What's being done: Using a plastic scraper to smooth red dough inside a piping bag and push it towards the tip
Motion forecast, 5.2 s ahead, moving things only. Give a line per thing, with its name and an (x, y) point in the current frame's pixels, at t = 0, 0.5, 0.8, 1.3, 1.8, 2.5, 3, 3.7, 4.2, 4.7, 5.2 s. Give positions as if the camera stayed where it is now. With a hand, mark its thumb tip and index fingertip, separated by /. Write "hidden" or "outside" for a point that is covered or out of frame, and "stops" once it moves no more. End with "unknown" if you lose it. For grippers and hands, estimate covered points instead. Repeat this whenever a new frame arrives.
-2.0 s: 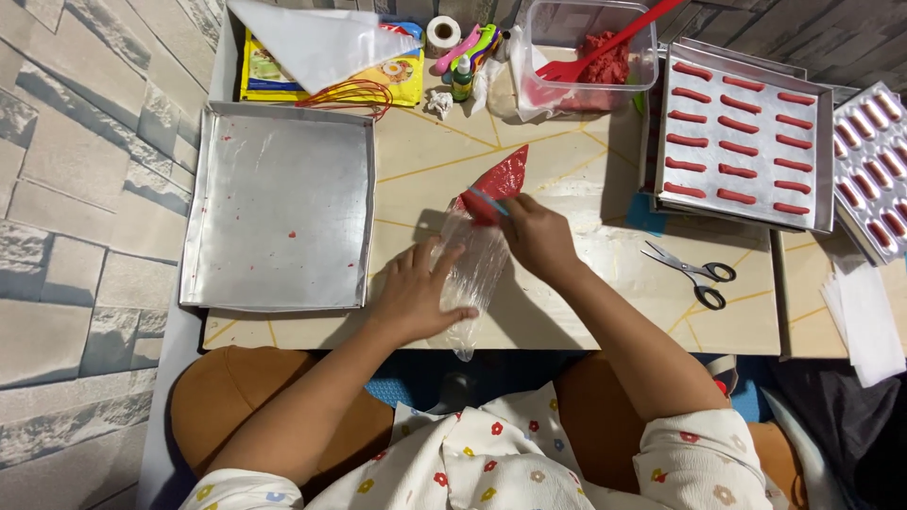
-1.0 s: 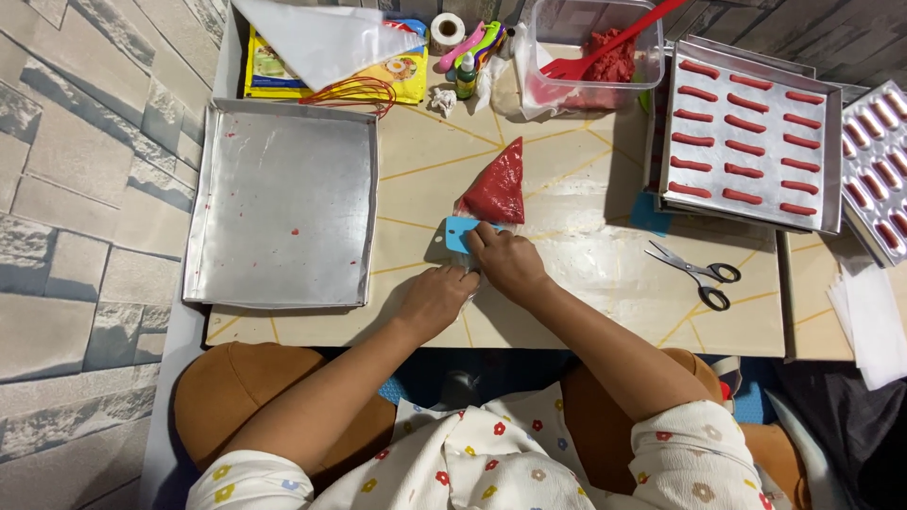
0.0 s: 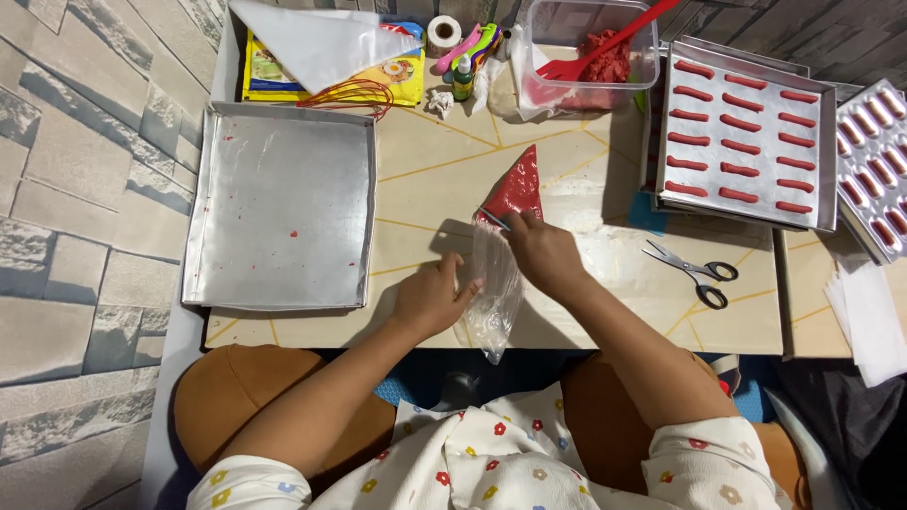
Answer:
clear piping bag with red dough: (510, 207) (511, 213) (512, 211) (508, 210) (513, 203) (518, 192) (508, 211) (509, 202) (512, 195) (515, 188) (512, 202)
blue plastic scraper: (497, 221) (469, 242) (469, 235) (509, 203) (474, 232) (487, 208) (518, 201) (482, 228) (481, 216) (489, 208) (536, 186)
left hand: (479, 283)/(457, 266) (468, 295)/(459, 295) (473, 293)/(466, 295) (466, 283)/(457, 282) (475, 292)/(469, 293) (472, 281)/(473, 287) (487, 300)/(480, 248) (475, 288)/(483, 291) (475, 289)/(483, 293) (476, 291)/(481, 293) (473, 282)/(476, 279)
right hand: (505, 235)/(507, 223) (496, 253)/(487, 245) (494, 245)/(489, 240) (518, 221)/(522, 206) (497, 245)/(493, 244) (510, 221)/(505, 210) (521, 217)/(529, 207) (510, 245)/(502, 237) (518, 238)/(500, 219) (517, 221)/(505, 208) (542, 204)/(544, 186)

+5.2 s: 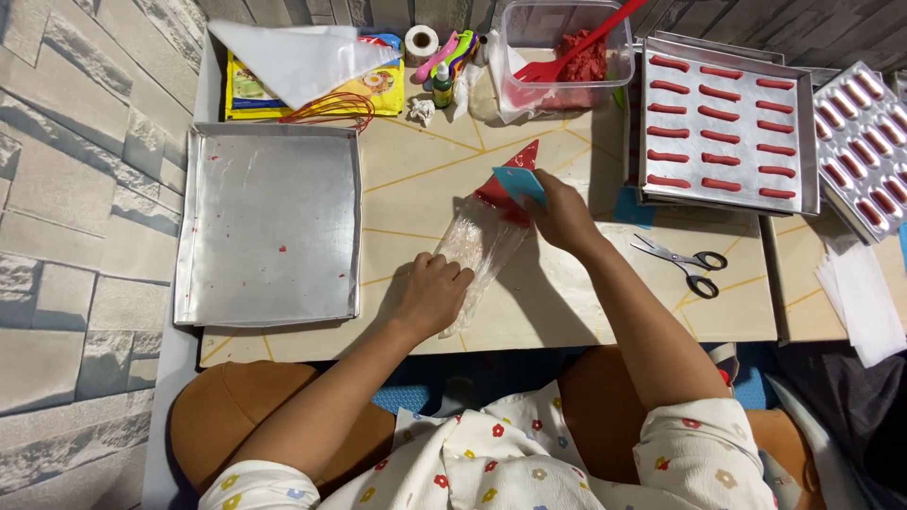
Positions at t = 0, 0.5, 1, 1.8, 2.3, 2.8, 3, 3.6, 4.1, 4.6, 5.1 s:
clear piping bag with red dough: (497, 203) (502, 198) (488, 197) (479, 194) stops
blue plastic scraper: (520, 186) (497, 226) (483, 234) (476, 226) (498, 203) (491, 225) (491, 219) (473, 242) (479, 219) (470, 228) (460, 229)
left hand: (464, 284)/(467, 281) (467, 292)/(483, 266) (459, 299)/(474, 284) (464, 294)/(471, 284) (455, 292)/(469, 275) (455, 295)/(469, 280) (454, 289)/(468, 272) (462, 297)/(470, 291) (473, 307)/(482, 282) (466, 281)/(434, 277) (448, 283)/(446, 281)
right hand: (528, 203)/(528, 185) (522, 230)/(512, 224) (509, 236)/(490, 227) (496, 231)/(490, 230) (517, 216)/(514, 206) (515, 229)/(508, 221) (515, 222)/(506, 216) (497, 243)/(489, 241) (505, 220)/(497, 217) (490, 230)/(484, 229) (482, 237)/(475, 232)

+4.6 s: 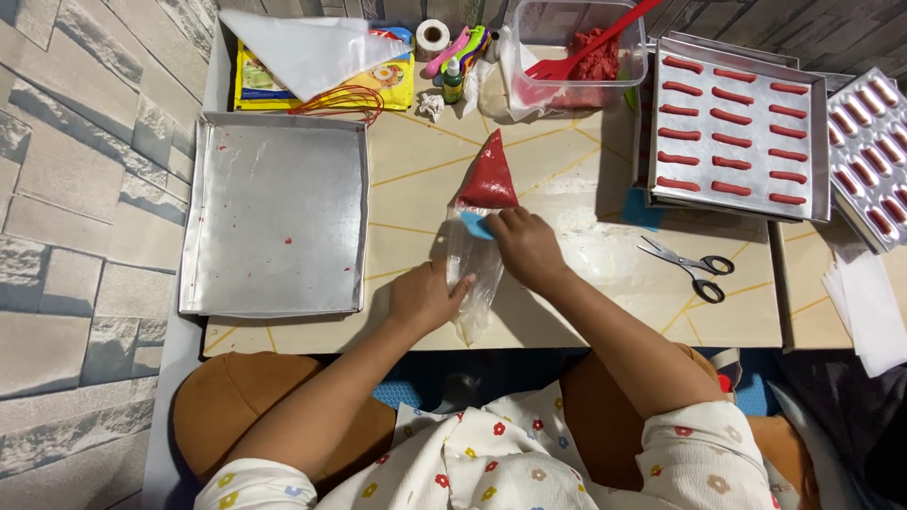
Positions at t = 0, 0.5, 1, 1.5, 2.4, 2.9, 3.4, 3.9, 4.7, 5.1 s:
blue plastic scraper: (478, 225) (467, 226) (472, 209) (455, 243) (454, 222) (479, 198) (496, 204) (482, 216) (471, 219) (475, 211)
left hand: (472, 279)/(440, 274) (453, 280)/(451, 278) (450, 274)/(447, 276) (455, 292)/(450, 302) (452, 294)/(457, 297) (443, 289)/(447, 286) (474, 281)/(428, 241) (458, 289)/(472, 262) (456, 298)/(468, 302) (459, 305)/(464, 309)
right hand: (498, 228)/(492, 227) (489, 234)/(482, 230) (497, 211)/(491, 207) (476, 252)/(464, 243) (481, 231)/(467, 217) (492, 216)/(485, 196) (515, 213)/(507, 204) (506, 224)/(499, 218) (495, 220)/(488, 218) (499, 214)/(495, 213)

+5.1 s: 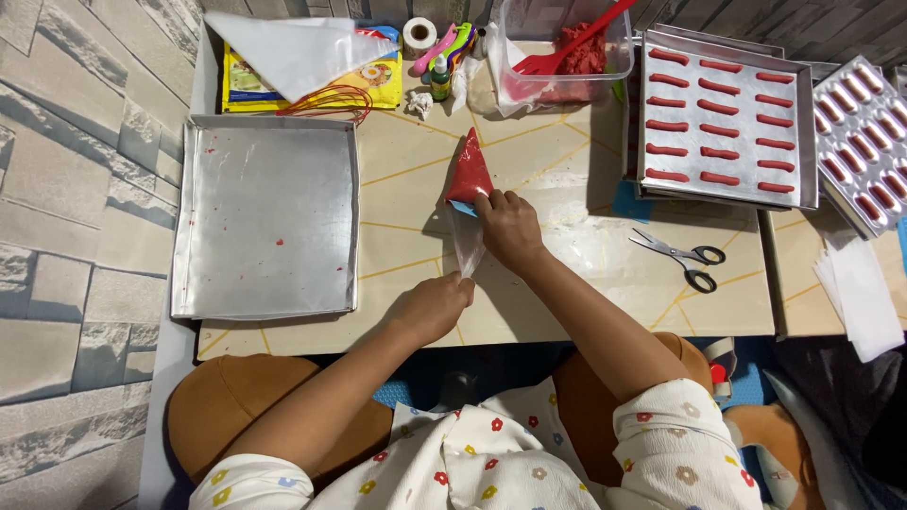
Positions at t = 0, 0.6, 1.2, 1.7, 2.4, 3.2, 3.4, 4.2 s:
blue plastic scraper: (465, 208) (498, 200) (458, 229) (452, 228) (465, 215) (447, 224) (450, 218) (486, 219)
left hand: (451, 302)/(456, 306) (449, 304)/(455, 312) (460, 307)/(460, 315) (469, 312)/(464, 314) (464, 308)/(461, 316) (474, 319)/(469, 319) (473, 318)/(469, 318) (473, 302)/(471, 259)
right hand: (489, 211)/(485, 210) (511, 213)/(514, 190) (483, 235)/(477, 233) (479, 234)/(471, 229) (477, 223)/(467, 215) (478, 228)/(466, 221) (478, 225)/(466, 218) (496, 231)/(494, 219)

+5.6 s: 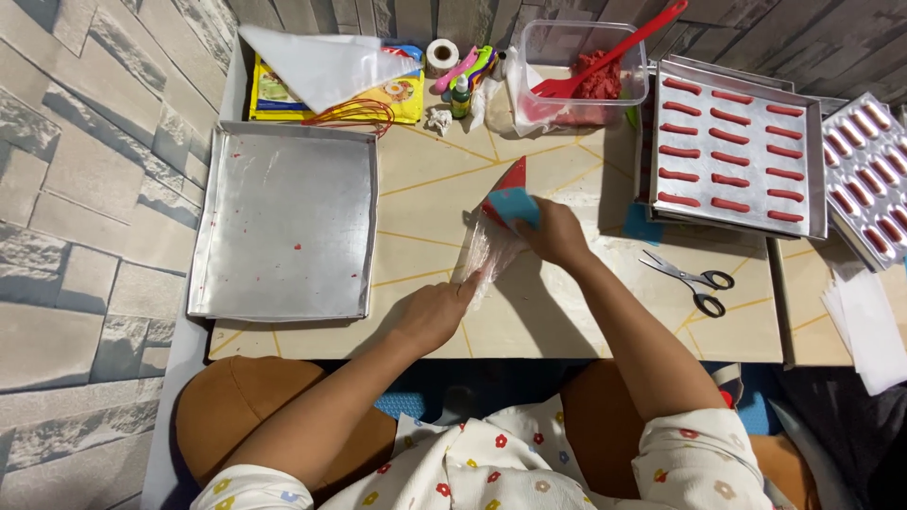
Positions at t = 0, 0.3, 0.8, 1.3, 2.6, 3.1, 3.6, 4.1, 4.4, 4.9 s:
blue plastic scraper: (513, 208) (523, 208) (499, 227) (510, 211) (477, 225) (469, 235) (465, 234) (471, 227) (525, 216) (580, 220)
left hand: (454, 310)/(474, 278) (441, 294)/(470, 262) (455, 293)/(474, 267) (454, 294)/(478, 268) (465, 306)/(472, 305) (465, 310)/(472, 309) (469, 310)/(470, 314) (467, 317)/(479, 305) (459, 313)/(481, 286) (459, 315)/(477, 265)
right hand: (520, 224)/(526, 207) (529, 222)/(531, 205) (517, 238)/(510, 226) (523, 227)/(523, 208) (500, 237)/(494, 229) (491, 241)/(484, 239) (495, 257)/(480, 234) (494, 244)/(482, 228) (534, 233)/(536, 218) (576, 224)/(606, 190)

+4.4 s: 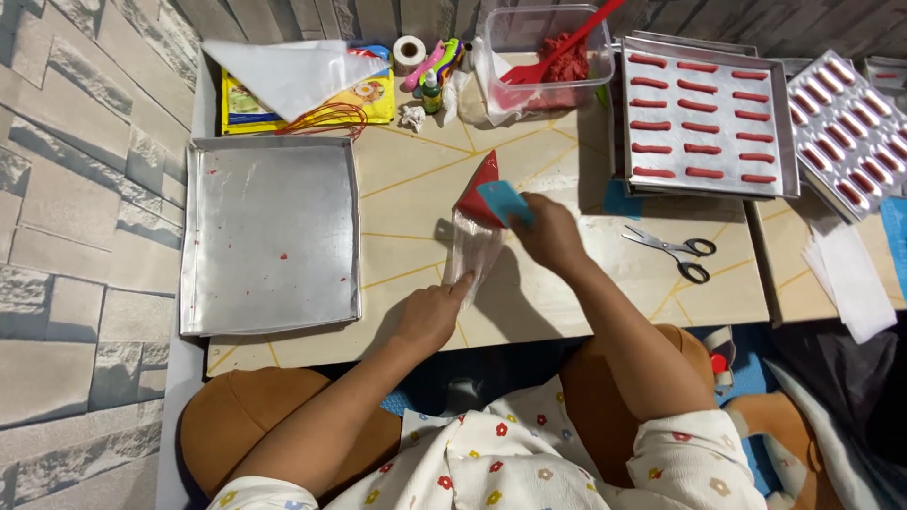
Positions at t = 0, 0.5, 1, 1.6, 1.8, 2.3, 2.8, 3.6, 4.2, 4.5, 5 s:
clear piping bag with red dough: (478, 210) (479, 208) (481, 206) (486, 209) (475, 228) (471, 236) (463, 231) (450, 230) (431, 245) stops
blue plastic scraper: (505, 204) (557, 201) (535, 197) stops
left hand: (448, 306)/(468, 277) (449, 307)/(461, 257) (452, 304)/(477, 279) (495, 332)/(501, 311) (465, 277)/(470, 250) (455, 271)/(446, 229) (457, 270)/(442, 233) (441, 254)/(418, 238) (444, 241)/(423, 217) (437, 233)/(421, 222) (450, 239)/(418, 216)
right hand: (514, 219)/(515, 204) (554, 206)/(579, 170) (567, 193)/(574, 159) (514, 225)/(505, 204) (508, 227)/(495, 212) (482, 272)/(509, 219) (487, 255)/(495, 232) (488, 242)/(478, 242) (470, 257)/(460, 251) (465, 266)/(456, 246) (458, 263)/(458, 258)

